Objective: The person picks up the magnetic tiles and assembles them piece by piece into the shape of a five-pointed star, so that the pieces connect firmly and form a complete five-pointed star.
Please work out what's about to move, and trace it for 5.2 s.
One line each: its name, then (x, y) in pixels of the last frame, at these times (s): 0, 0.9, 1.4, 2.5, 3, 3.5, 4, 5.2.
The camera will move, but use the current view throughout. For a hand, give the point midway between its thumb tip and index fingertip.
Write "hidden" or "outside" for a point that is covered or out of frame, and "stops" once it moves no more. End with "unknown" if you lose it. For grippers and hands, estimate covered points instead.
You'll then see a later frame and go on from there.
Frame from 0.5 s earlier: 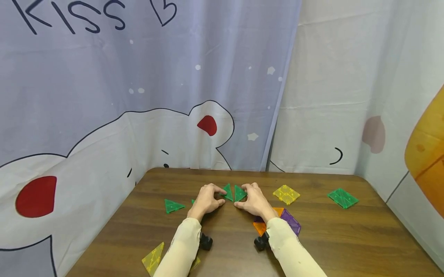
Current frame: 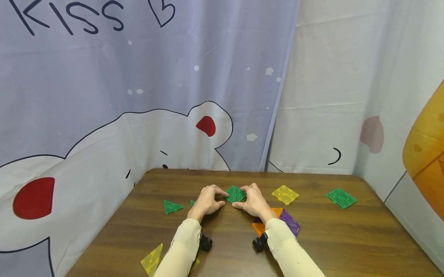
green triangular tile: (171, 207) (171, 207) (171, 207) (169, 204) (176, 206) (188, 210) stops
green triangular tile: (192, 203) (192, 203) (192, 203) (192, 203) (197, 210) stops
left hand: (224, 198) (219, 189) (206, 187) (173, 198) (175, 203) (188, 210) (189, 211) (177, 214)
right hand: (234, 196) (233, 184) (220, 188) (198, 205) (194, 212) (194, 212) (194, 211) (204, 212)

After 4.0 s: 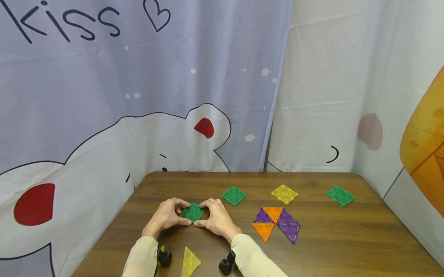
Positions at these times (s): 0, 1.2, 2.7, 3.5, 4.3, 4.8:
yellow triangular tile: (162, 250) (162, 250) (155, 265) (171, 257) (173, 254) (173, 253)
left hand: (189, 213) (178, 216) (161, 254) (174, 249) stops
right hand: (195, 213) (205, 213) (191, 253) (187, 249) stops

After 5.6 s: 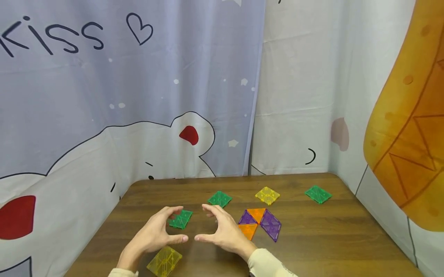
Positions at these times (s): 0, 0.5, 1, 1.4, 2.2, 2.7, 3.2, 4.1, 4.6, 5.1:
purple and orange tile assembly: (259, 222) (259, 222) (259, 222) (259, 222) (257, 224) (258, 226) (259, 227) (258, 232) (259, 229) (259, 226)
left hand: (184, 220) (222, 211) (238, 221) (239, 224) (241, 227) (244, 227) (241, 229) (241, 233) (242, 228) (241, 226)
right hand: (197, 219) (247, 201) (269, 210) (274, 219) (269, 224) (270, 225) (273, 222) (273, 227) (273, 225) (275, 223)

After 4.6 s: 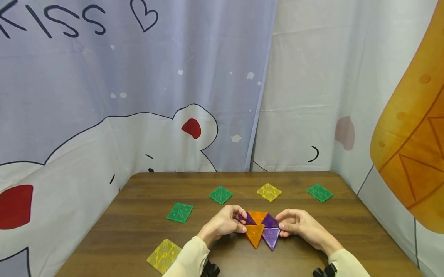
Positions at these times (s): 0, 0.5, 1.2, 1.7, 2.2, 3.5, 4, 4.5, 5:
right hand: (275, 222) (277, 220) (276, 219) (272, 222) (272, 221) (293, 198) (324, 190) (320, 196) (322, 201)

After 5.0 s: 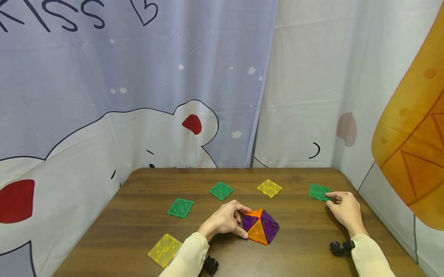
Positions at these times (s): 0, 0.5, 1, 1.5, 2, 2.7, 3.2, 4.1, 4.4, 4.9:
purple and orange tile assembly: (261, 225) (260, 227) (256, 234) (258, 238) stops
green two-tile diamond: (321, 192) (311, 206) (305, 213) (298, 215) (291, 216) (285, 217) (286, 218) stops
left hand: (247, 222) (246, 224) (243, 227) (264, 209) (273, 213) (272, 216) (272, 216) (275, 210) (275, 209) (262, 206)
right hand: (323, 197) (314, 204) (305, 210) (300, 212) (294, 214) (289, 215) (289, 215) (293, 210) stops

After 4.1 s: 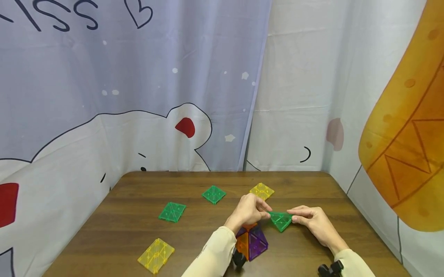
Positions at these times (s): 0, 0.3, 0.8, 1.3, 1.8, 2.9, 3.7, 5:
purple and orange tile assembly: (250, 241) (250, 241) (250, 241) (249, 240) (251, 231) (251, 232) (245, 234) (243, 239)
green two-tile diamond: (281, 220) (281, 219) (280, 220) (280, 222) (274, 226) (269, 226) (264, 233) (263, 243)
yellow two-tile diamond: (262, 191) (262, 191) (262, 191) (262, 191) (262, 191) (262, 191) (262, 191) (266, 202)
left hand: (267, 213) (267, 211) (254, 208) (246, 232) (246, 226) (249, 224) (239, 225) (240, 226)
right hand: (285, 213) (285, 212) (285, 213) (284, 215) (279, 216) (277, 210) (274, 193) (269, 204)

